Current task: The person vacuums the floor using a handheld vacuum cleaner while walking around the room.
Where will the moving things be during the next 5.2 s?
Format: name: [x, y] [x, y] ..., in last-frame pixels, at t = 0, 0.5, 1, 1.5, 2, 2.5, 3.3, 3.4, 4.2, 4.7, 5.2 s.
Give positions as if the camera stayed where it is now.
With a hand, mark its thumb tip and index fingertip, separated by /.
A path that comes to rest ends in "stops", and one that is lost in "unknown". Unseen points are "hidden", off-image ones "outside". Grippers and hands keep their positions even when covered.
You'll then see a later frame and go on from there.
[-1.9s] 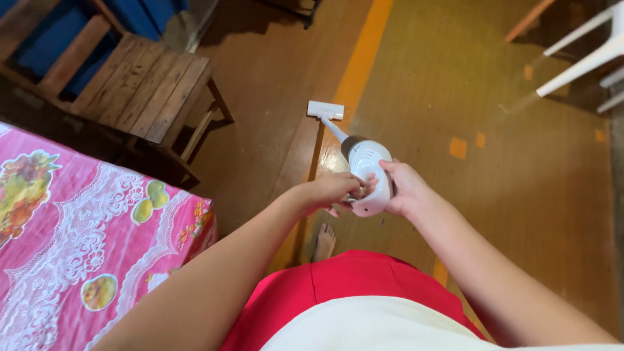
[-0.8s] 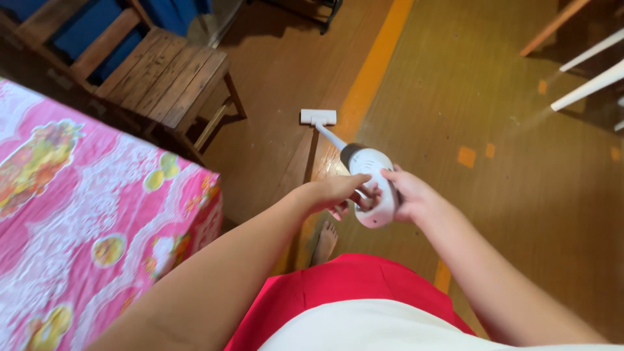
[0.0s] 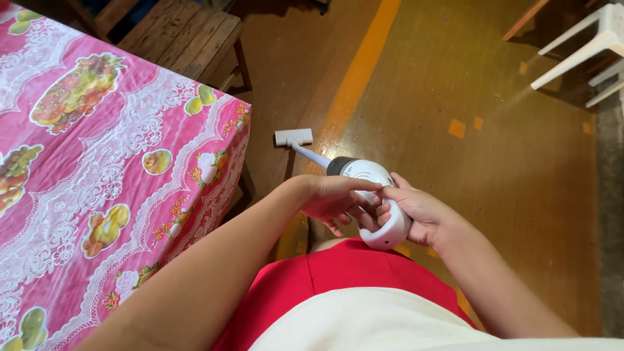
white stick vacuum cleaner: [353, 172] [331, 141] [315, 107] [329, 139] [333, 176] [328, 171] [288, 102] [281, 92] [321, 155] [330, 192] [322, 184]
left hand: [380, 186]/[375, 224] [344, 160]/[347, 180] [324, 125]/[320, 144] [340, 156]/[341, 175] [353, 187]/[351, 225] [358, 170]/[351, 226] [305, 116]/[300, 132] [296, 104]/[290, 119] [335, 164]/[340, 192] [352, 206]/[354, 234] [341, 204]/[343, 224]
right hand: [382, 192]/[388, 171] [347, 161]/[365, 148] [320, 127]/[328, 116] [342, 161]/[350, 146] [353, 201]/[360, 180] [358, 191]/[355, 176] [299, 114]/[302, 113] [291, 104]/[291, 105] [338, 172]/[338, 163] [354, 200]/[353, 200] [344, 191]/[338, 198]

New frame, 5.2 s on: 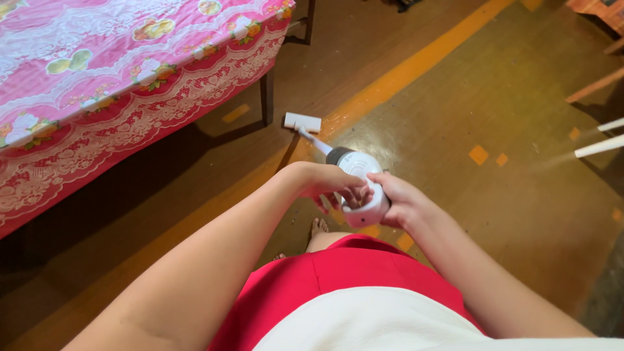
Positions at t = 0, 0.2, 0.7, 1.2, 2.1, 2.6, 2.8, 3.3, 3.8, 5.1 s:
white stick vacuum cleaner: [350, 162] [346, 147] [336, 119] [341, 137] [331, 171] [311, 157] [299, 142] [280, 98] [301, 128] [333, 162]
left hand: [366, 184]/[360, 206] [363, 171]/[351, 180] [345, 162]/[340, 151] [339, 149]/[337, 158] [357, 194]/[357, 213] [329, 185]/[333, 198] [317, 186]/[315, 188] [300, 140]/[287, 128] [316, 163]/[313, 174] [356, 192]/[352, 209]
right hand: [368, 176]/[360, 181] [361, 156]/[358, 162] [346, 129]/[350, 131] [349, 153]/[355, 146] [351, 186]/[348, 172] [329, 170]/[341, 157] [313, 160]/[326, 145] [288, 112]/[297, 102] [315, 143]/[325, 134] [354, 178]/[353, 172]

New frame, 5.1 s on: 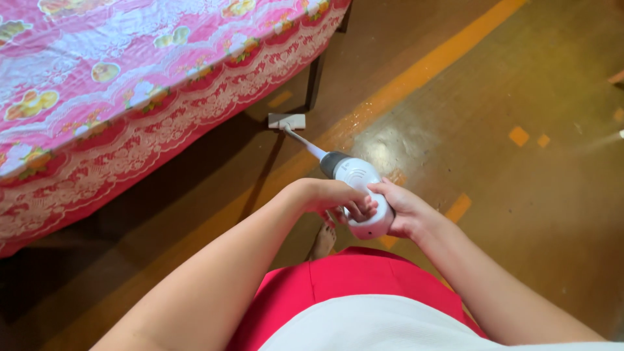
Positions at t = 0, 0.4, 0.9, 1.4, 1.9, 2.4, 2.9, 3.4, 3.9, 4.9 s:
white stick vacuum cleaner: [345, 170] [324, 132] [331, 154] [321, 194] [287, 208] [234, 172] [212, 157] [286, 180] [328, 203] [358, 161]
left hand: [368, 201]/[365, 218] [338, 163]/[330, 168] [339, 164]/[350, 194] [332, 194]/[349, 239] [307, 213]/[326, 244] [246, 195]/[262, 204] [233, 187]/[235, 192] [312, 198]/[322, 216] [346, 214]/[343, 243] [348, 181]/[346, 185]
right hand: [367, 186]/[366, 180] [339, 143]/[339, 143] [355, 172]/[354, 162] [349, 209]/[349, 200] [317, 218]/[320, 206] [255, 176]/[261, 167] [231, 166]/[234, 156] [314, 187]/[315, 179] [355, 214]/[345, 223] [368, 170]/[362, 176]

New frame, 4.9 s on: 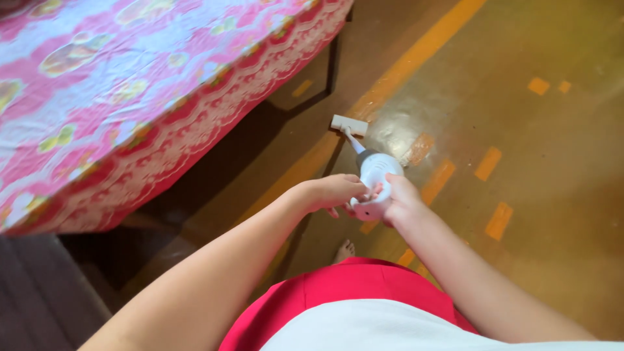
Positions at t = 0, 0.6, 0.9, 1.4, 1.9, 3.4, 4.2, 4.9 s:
white stick vacuum cleaner: [374, 167] [382, 156] [389, 201] [400, 338] outside [475, 321] outside [479, 318]
left hand: [367, 192]/[366, 194] [388, 174]/[377, 187] [394, 211]/[383, 228] [422, 350]/outside outside outside outside outside
right hand: [386, 173]/[381, 179] [394, 166]/[385, 174] [407, 220]/[395, 223] [426, 349]/[410, 344] outside [490, 343]/[473, 339] outside [486, 334]/[482, 329]

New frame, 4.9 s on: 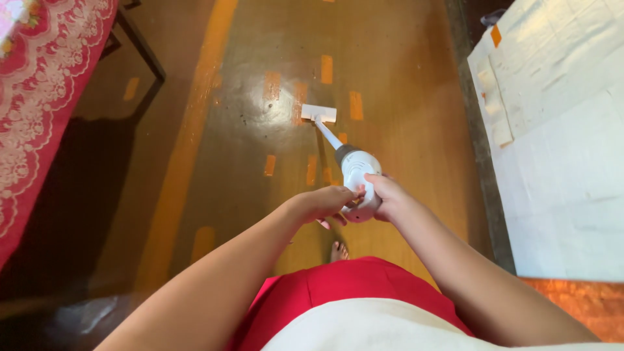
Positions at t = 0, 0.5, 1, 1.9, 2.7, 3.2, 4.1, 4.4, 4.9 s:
white stick vacuum cleaner: [355, 163] [371, 127] [371, 143] [432, 263] [420, 187] [434, 214] [477, 280] [465, 227] [469, 145]
left hand: [363, 188]/[359, 201] [387, 157]/[379, 164] [376, 154]/[385, 187] [430, 241]/[439, 287] [432, 190]/[432, 220] [462, 230]/[454, 251] [498, 307]/[483, 321] [488, 251]/[470, 266] [478, 160]/[469, 180]
right hand: [366, 173]/[366, 173] [382, 143]/[386, 138] [384, 160]/[395, 145] [466, 271]/[452, 280] [441, 201]/[435, 199] [464, 230]/[454, 226] [505, 305]/[493, 292] [483, 253]/[492, 239] [476, 161]/[462, 164]

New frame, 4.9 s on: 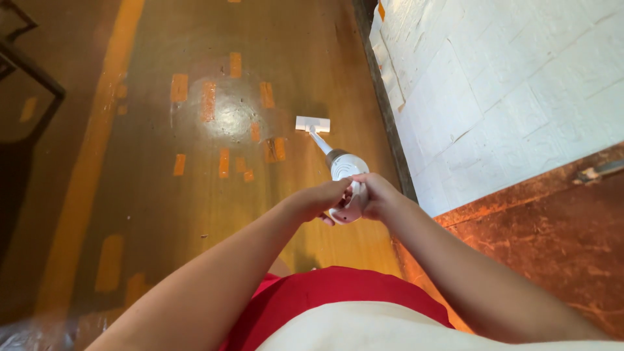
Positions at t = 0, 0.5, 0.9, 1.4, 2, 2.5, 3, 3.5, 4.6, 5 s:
white stick vacuum cleaner: [344, 166] [347, 126] [350, 81] [353, 54] [337, 16] [360, 27] [357, 31] [336, 11] outside outside
left hand: [349, 180]/[351, 198] [356, 138]/[355, 162] [355, 74]/[357, 105] [357, 51]/[362, 85] [334, 23]/[342, 39] [370, 27]/[370, 61] [377, 29]/[370, 66] [352, 11]/[348, 47] outside outside
right hand: [353, 179]/[345, 183] [357, 144]/[351, 146] [359, 91]/[352, 99] [370, 66]/[370, 71] [345, 26]/[340, 35] [379, 36]/[376, 43] [380, 45]/[378, 48] [356, 24]/[357, 25] outside outside

